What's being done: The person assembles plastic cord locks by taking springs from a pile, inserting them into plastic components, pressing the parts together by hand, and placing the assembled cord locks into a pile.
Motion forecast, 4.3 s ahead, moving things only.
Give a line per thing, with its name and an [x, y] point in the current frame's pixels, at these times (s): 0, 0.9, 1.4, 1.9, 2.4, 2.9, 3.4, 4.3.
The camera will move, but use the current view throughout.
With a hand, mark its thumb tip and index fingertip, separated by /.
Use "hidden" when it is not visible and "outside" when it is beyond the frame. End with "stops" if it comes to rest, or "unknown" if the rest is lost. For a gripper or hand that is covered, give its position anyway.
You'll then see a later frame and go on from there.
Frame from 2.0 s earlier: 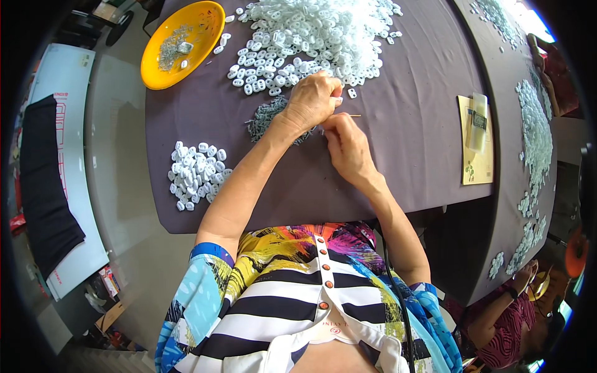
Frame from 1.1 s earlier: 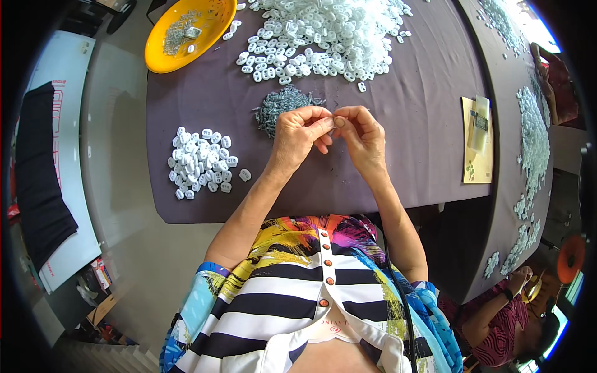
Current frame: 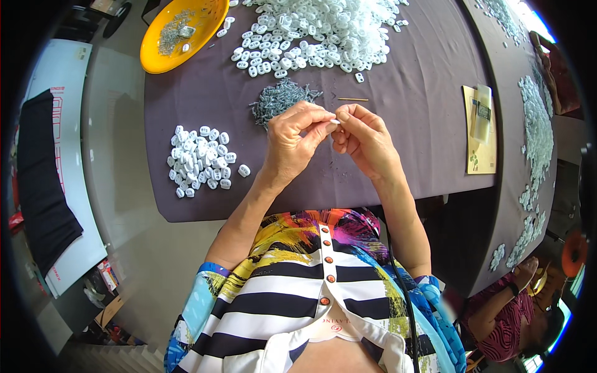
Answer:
white plastic cord lock plunger: [334, 122] [327, 119] [326, 114] [315, 111] [318, 112] [322, 106] stops
white oval cord lock housing: hidden hidden hidden [346, 64] [347, 67] [333, 116] stops
small metal spring: [337, 118] [329, 117] [323, 112] [318, 108] [322, 109] [325, 103] stops
left hand: [330, 122]/[332, 117] [325, 116]/[328, 121] [326, 113]/[329, 120] [310, 109]/[313, 113] [313, 111]/[316, 114] [317, 105]/[320, 108] stops
right hand: [344, 111]/[339, 118] [335, 114]/[333, 114] [331, 114]/[331, 118] [347, 69]/[348, 64] [347, 78]/[350, 72] [336, 120]/[329, 110] [331, 126]/[332, 116] [335, 120]/[337, 110]

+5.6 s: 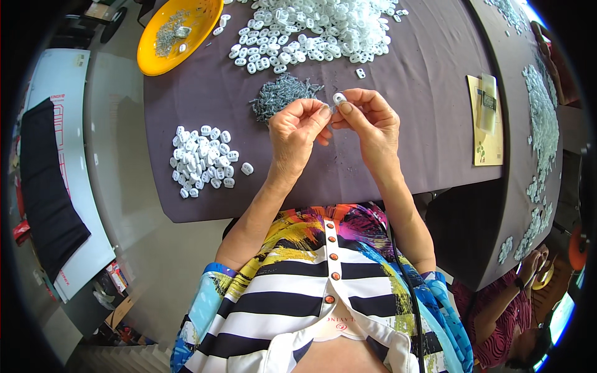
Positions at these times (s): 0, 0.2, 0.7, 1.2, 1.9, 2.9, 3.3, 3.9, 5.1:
white oval cord lock housing: [340, 99] [339, 99] [337, 102] [332, 105] [336, 110] stops
right hand: [346, 103]/[343, 95] [345, 104]/[343, 95] [342, 107]/[340, 98] [337, 110]/[336, 100] [338, 114]/[334, 102] [326, 124]/[324, 101] [329, 125]/[324, 100] [331, 119]/[331, 94] [330, 119]/[326, 99]

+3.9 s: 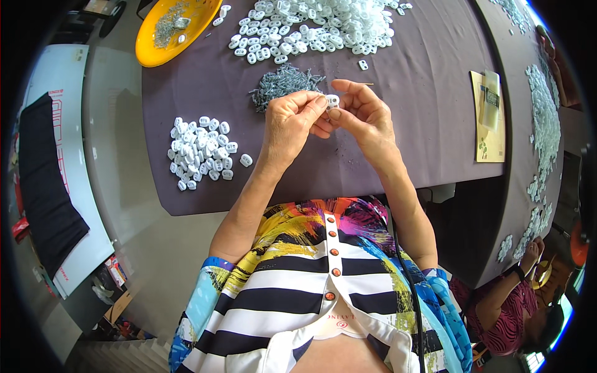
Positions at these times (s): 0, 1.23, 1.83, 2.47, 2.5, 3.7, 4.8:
white oval cord lock housing: [332, 101] [334, 101] [335, 105] [337, 105] [337, 106] [335, 108] [305, 128]
left hand: [324, 96]/[332, 101] [324, 95]/[332, 105] [327, 98]/[333, 108] [327, 99]/[334, 106] [327, 100]/[334, 106] [327, 105]/[333, 110] [302, 123]/[304, 130]
right hand: [333, 111]/[333, 85] [332, 111]/[328, 90] [333, 114]/[326, 95] [333, 113]/[330, 95] [333, 114]/[330, 95] [331, 117]/[329, 100] [326, 126]/[321, 112]

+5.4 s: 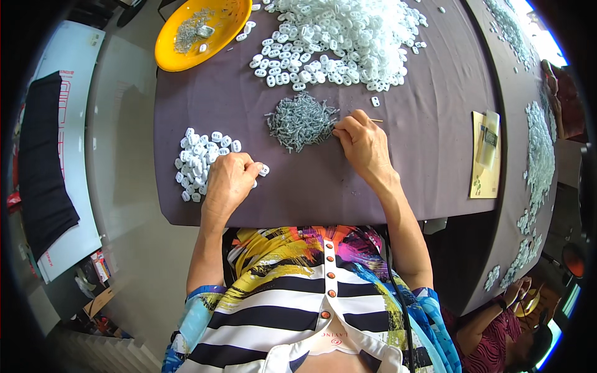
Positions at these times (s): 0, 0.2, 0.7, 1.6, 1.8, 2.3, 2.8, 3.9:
white plastic cord lock plunger: [375, 102] [375, 102] [375, 102] hidden hidden [374, 124] [360, 128] [343, 143]
small metal spring: hidden hidden hidden [371, 129] [376, 124] [373, 123] [359, 124] [341, 135]
left hand: [259, 165]/[251, 170] [264, 154]/[256, 159] [302, 119]/[296, 118] [375, 106]/[372, 101] [375, 104]/[370, 96] [371, 122]/[369, 124] [356, 129]/[356, 125] [342, 139]/[342, 130]
right hand: [339, 130]/[341, 128] [340, 130]/[343, 129] [346, 131]/[347, 126] [377, 132]/[375, 127] [380, 128]/[378, 124] [378, 124]/[375, 121] [365, 128]/[361, 123] [351, 139]/[350, 123]

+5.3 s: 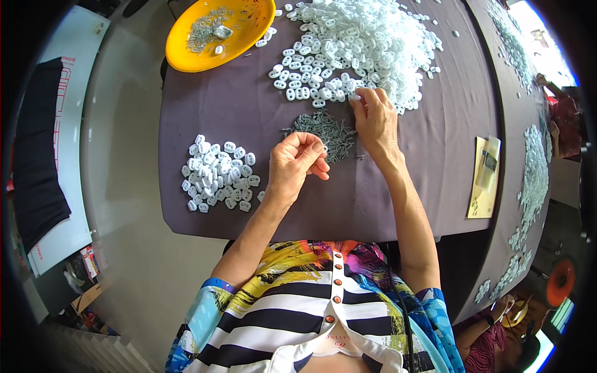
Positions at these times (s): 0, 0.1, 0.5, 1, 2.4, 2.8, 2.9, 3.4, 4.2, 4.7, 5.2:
white plastic cord lock plunger: [326, 148] [327, 150] [333, 153] [355, 156] [358, 165] [358, 167] [358, 167] [357, 167] [352, 157] [355, 163] [356, 163]
white oval cord lock housing: [354, 97] [355, 97] [360, 106] [364, 153] [368, 157] [367, 155] [366, 156] [363, 159] [356, 156] [359, 165] [359, 165]
small metal spring: hidden hidden hidden [358, 150] [361, 160] [361, 162] [361, 162] hidden hidden hidden hidden
left hand: [320, 142]/[321, 145] [321, 143]/[323, 144] [328, 147]/[329, 148] [350, 149]/[349, 150] [354, 160]/[353, 159] [356, 162]/[355, 161] [356, 162]/[356, 161] [356, 163]/[355, 162] [350, 154]/[350, 156] [352, 157]/[352, 161] [352, 157]/[355, 159]
right hand: [356, 102]/[359, 94] [355, 102]/[358, 94] [359, 111]/[364, 107] [367, 157]/[367, 147] [374, 160]/[372, 151] [374, 159]/[372, 149] [373, 160]/[371, 150] [370, 161]/[368, 153] [353, 169]/[356, 153] stops

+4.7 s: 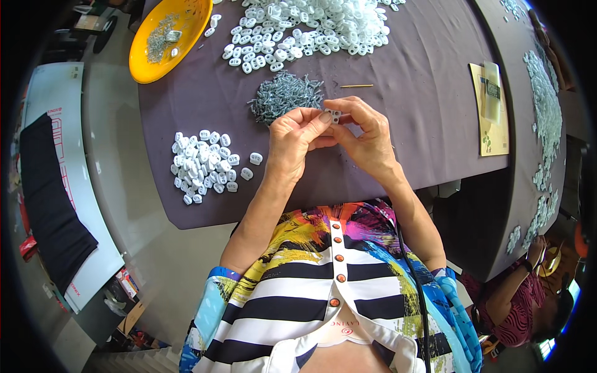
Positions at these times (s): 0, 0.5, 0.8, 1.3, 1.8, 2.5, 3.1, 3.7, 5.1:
white oval cord lock housing: [334, 116] [335, 116] [330, 119] [330, 120] [327, 124] [325, 123] [326, 124] [326, 123] [256, 157]
left hand: [324, 109]/[326, 114] [324, 110]/[331, 111] [321, 110]/[329, 115] [322, 112]/[330, 117] [321, 117]/[328, 122] [319, 117]/[327, 123] [319, 117]/[326, 128] [319, 118]/[328, 129] [250, 148]/[248, 150]
right hand: [332, 125]/[326, 104] [331, 125]/[326, 102] [330, 127]/[324, 107] [328, 130]/[326, 110] [329, 130]/[323, 112] [327, 130]/[323, 113] [329, 129]/[323, 115] [329, 125]/[322, 114] [330, 98]/[328, 95]

